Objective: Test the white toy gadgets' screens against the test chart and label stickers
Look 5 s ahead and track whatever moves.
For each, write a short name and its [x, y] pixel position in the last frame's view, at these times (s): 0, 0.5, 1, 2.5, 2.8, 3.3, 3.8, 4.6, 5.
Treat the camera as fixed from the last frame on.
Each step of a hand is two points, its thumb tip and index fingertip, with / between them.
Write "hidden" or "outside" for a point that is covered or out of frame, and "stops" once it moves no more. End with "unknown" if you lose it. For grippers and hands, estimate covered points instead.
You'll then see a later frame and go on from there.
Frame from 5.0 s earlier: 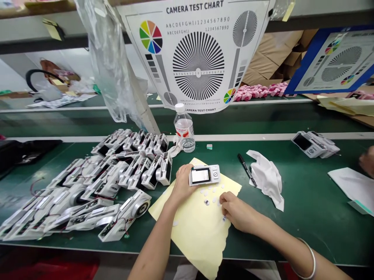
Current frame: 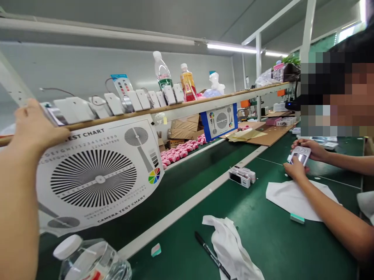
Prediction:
white toy camera: [239, 177] [239, 178] [242, 218] hidden hidden hidden hidden hidden hidden

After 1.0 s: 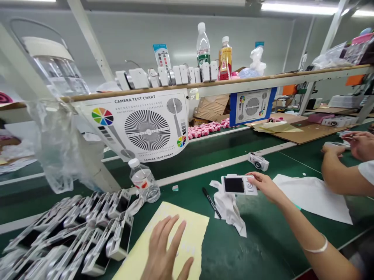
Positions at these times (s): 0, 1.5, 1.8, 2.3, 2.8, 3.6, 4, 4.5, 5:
white toy camera: [240, 185] outside hidden outside outside outside outside outside outside
left hand: [189, 246]/[189, 217] outside outside outside outside outside outside outside outside
right hand: [246, 177]/[244, 177] outside outside outside outside/[213, 272] outside/[212, 273] outside/[210, 276] outside/[216, 275] outside

